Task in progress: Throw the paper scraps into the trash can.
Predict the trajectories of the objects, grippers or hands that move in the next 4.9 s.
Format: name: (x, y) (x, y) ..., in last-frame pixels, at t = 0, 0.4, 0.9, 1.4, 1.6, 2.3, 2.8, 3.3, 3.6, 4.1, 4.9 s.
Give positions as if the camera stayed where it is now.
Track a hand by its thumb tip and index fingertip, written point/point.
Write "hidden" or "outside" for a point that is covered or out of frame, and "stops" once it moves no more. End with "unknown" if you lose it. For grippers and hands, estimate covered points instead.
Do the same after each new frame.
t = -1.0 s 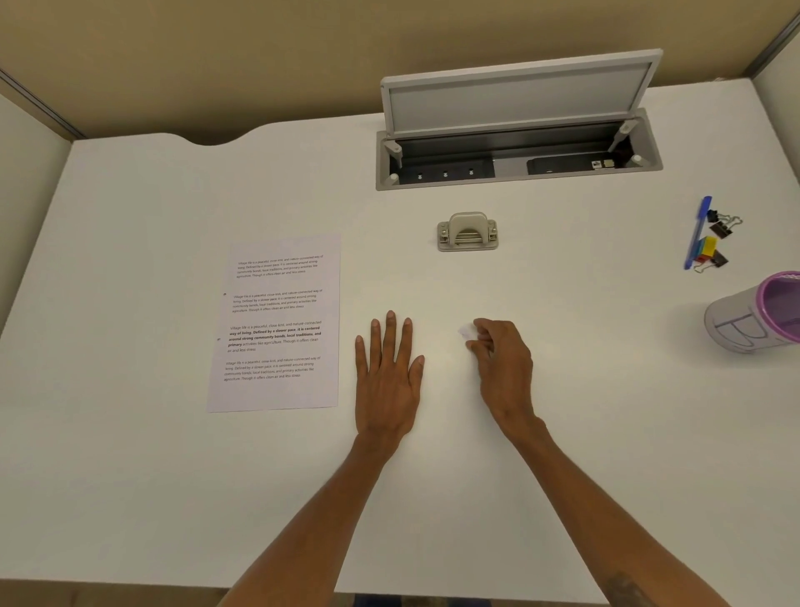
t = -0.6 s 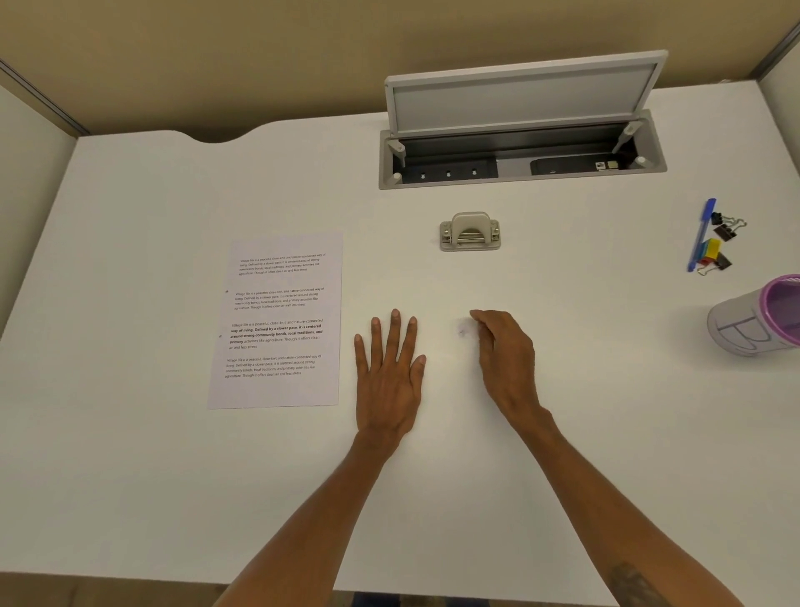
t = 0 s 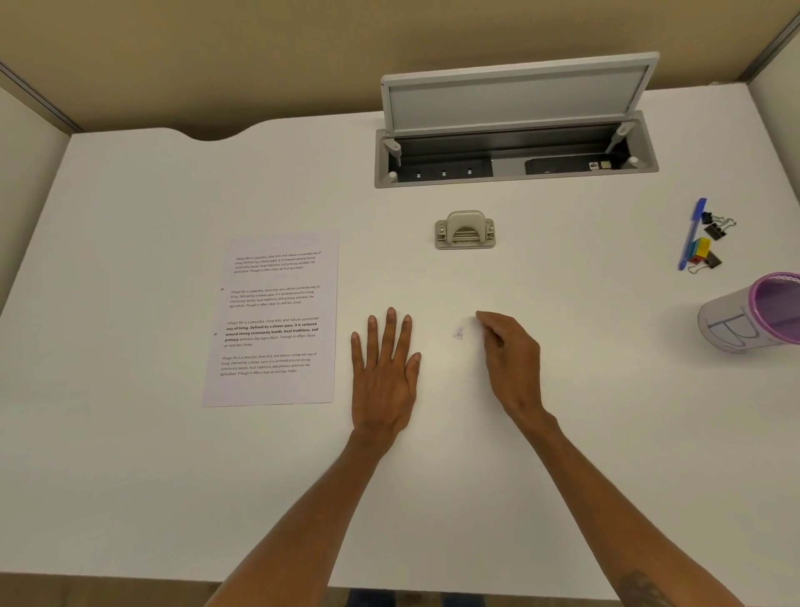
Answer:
small white paper scraps: (459, 333) (459, 333) (469, 331) (477, 330) (481, 329) (613, 310) outside outside (778, 321) stops
left hand: (410, 354)/(399, 318) (409, 354)/(399, 317) (411, 353)/(400, 317) (415, 354)/(401, 318) (415, 355)/(401, 319) (428, 342)/(416, 305) (432, 332)/(418, 302) (432, 333)/(419, 299) (432, 333)/(419, 300) stops
right hand: (495, 334)/(485, 317) (441, 345)/(439, 335) (476, 354)/(457, 337) (487, 352)/(463, 334) (500, 349)/(482, 336) (622, 302)/(621, 296) outside outside outside (648, 298)/(654, 281) (469, 335)/(469, 332)

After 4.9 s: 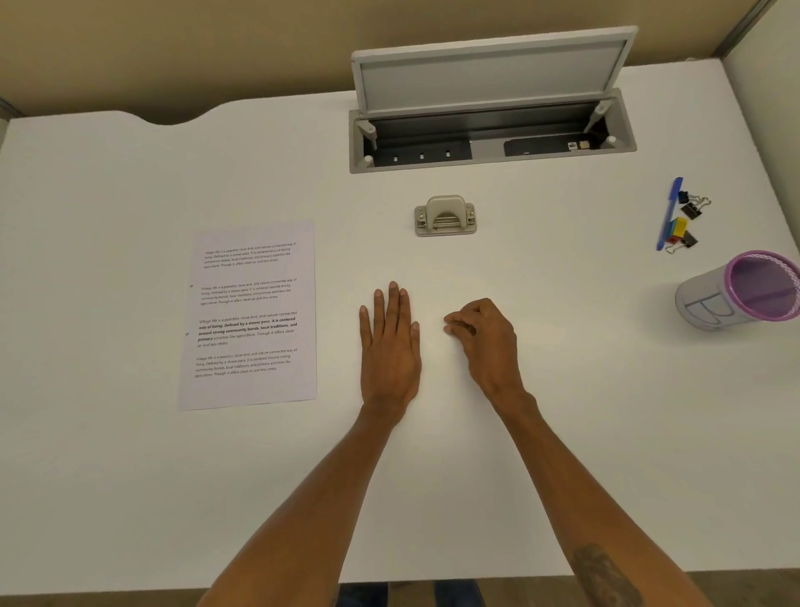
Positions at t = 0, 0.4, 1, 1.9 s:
left hand: (409, 325)/(395, 292) (410, 324)/(396, 292) (410, 325)/(396, 292) (427, 316)/(403, 289)
right hand: (453, 324)/(453, 320) (459, 331)/(451, 325) (480, 319)/(476, 313) (536, 305)/(538, 293)

